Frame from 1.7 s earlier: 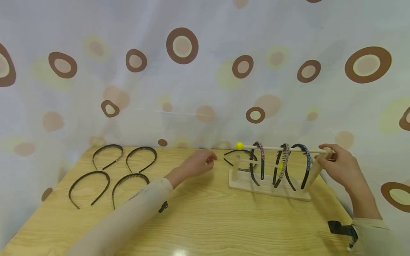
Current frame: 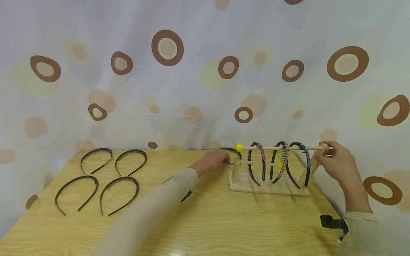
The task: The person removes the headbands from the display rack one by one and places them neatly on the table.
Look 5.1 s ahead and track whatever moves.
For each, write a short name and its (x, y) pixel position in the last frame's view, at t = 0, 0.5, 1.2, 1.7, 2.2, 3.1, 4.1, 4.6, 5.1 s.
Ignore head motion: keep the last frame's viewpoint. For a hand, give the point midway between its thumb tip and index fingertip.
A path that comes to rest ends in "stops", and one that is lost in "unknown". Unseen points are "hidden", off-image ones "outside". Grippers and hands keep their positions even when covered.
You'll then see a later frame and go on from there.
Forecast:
black toothed headband: (231, 154) (226, 147) (186, 150) (164, 158) (160, 163) (158, 166) stops
black headband with pink rhinestones: (257, 161) (257, 161) (257, 161) (257, 161) (257, 161) (257, 161) (255, 158) (251, 149) (249, 144)
left hand: (231, 163) (225, 148) (182, 145) (157, 158) (154, 158) (229, 157) (264, 155) (258, 158) (249, 154)

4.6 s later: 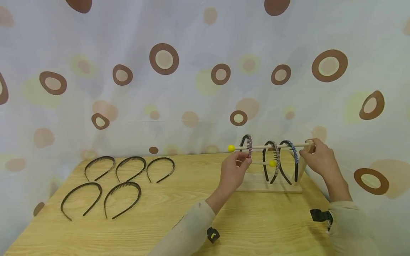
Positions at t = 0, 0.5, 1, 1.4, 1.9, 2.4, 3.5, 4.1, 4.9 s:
black headband with pink rhinestones: (246, 149) (244, 144) (236, 140) (215, 126) (177, 136) (157, 180) (151, 198) stops
black headband with silver rhinestones: (272, 161) (272, 161) (272, 161) (272, 161) (272, 161) (272, 161) (272, 161) (272, 161) (255, 154)
left hand: (253, 157) (244, 154) (231, 144) (211, 133) (173, 141) (155, 178) (150, 184) (207, 169) (265, 164)
right hand: (304, 145) (301, 141) (294, 145) (292, 145) stops

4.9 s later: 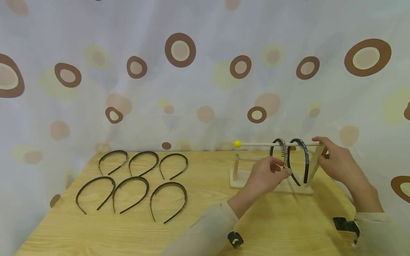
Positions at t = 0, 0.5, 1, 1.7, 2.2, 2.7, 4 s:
black headband with silver rhinestones: (279, 156) (281, 156) (272, 142) (247, 132) (233, 120) (212, 132) (204, 162)
left hand: (289, 167) (291, 165) (280, 156) (256, 140) (236, 127) (213, 135) (195, 159)

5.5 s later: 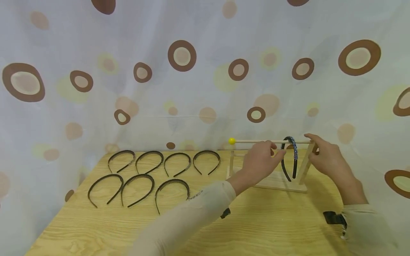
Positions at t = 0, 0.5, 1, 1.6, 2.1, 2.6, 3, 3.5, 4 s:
black headband with blue rhinestones: (290, 156) (288, 150) (289, 147) (283, 129) (269, 116) (244, 123) (225, 156) (209, 178) (202, 184)
left hand: (282, 151) (296, 155) (295, 153) (286, 133) (267, 121) (238, 132) (218, 160) (203, 176) (196, 182)
right hand: (309, 143) (307, 143) (307, 143) (307, 142) (307, 142) (307, 142) (306, 142) (317, 142) (315, 137)

